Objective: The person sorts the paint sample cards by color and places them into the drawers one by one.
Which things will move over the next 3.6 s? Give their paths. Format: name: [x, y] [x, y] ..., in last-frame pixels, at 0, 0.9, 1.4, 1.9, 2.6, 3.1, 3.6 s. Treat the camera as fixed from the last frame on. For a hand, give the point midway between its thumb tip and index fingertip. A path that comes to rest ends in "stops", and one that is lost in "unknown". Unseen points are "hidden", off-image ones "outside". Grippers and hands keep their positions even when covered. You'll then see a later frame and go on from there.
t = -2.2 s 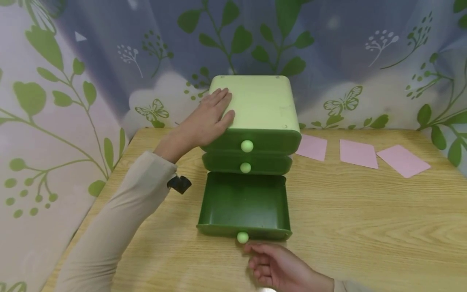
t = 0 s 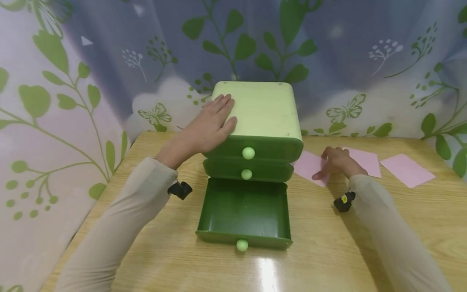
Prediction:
pink paint sample card: [311, 167] [329, 213] [301, 217] [267, 212] [233, 217] stops
right hand: [314, 166] [339, 201] [314, 210] [283, 201] [260, 201] [324, 176] [361, 159]

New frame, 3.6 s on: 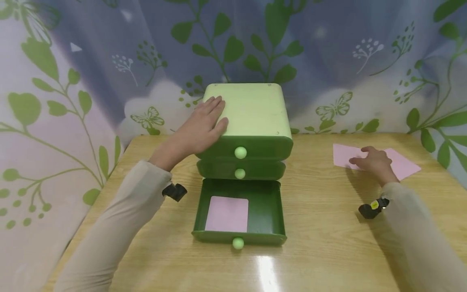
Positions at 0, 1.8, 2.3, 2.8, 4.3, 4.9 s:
pink paint sample card: [400, 164] hidden hidden [369, 187] [255, 208] [245, 215]

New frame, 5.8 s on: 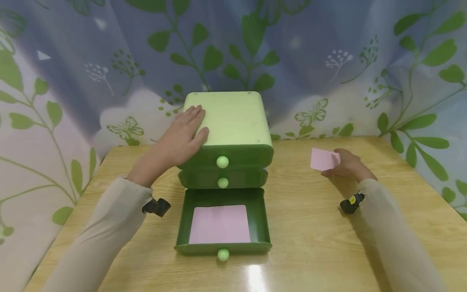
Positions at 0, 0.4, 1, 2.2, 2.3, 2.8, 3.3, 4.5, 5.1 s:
pink paint sample card: [325, 160] [326, 160] [327, 168] [306, 197] [303, 201] [290, 211] [267, 213] [233, 228] [233, 228]
right hand: [325, 161] [325, 160] [330, 165] [320, 197] [318, 201] [309, 211] [283, 211] [256, 257] [219, 256]

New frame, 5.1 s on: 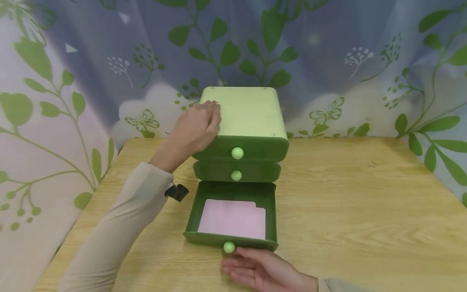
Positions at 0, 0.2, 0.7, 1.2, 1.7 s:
green bottom drawer with round knob: [233, 217] [232, 217] [236, 202] [237, 187] hidden
right hand: [232, 248] [227, 243] [230, 222] [233, 194] unknown

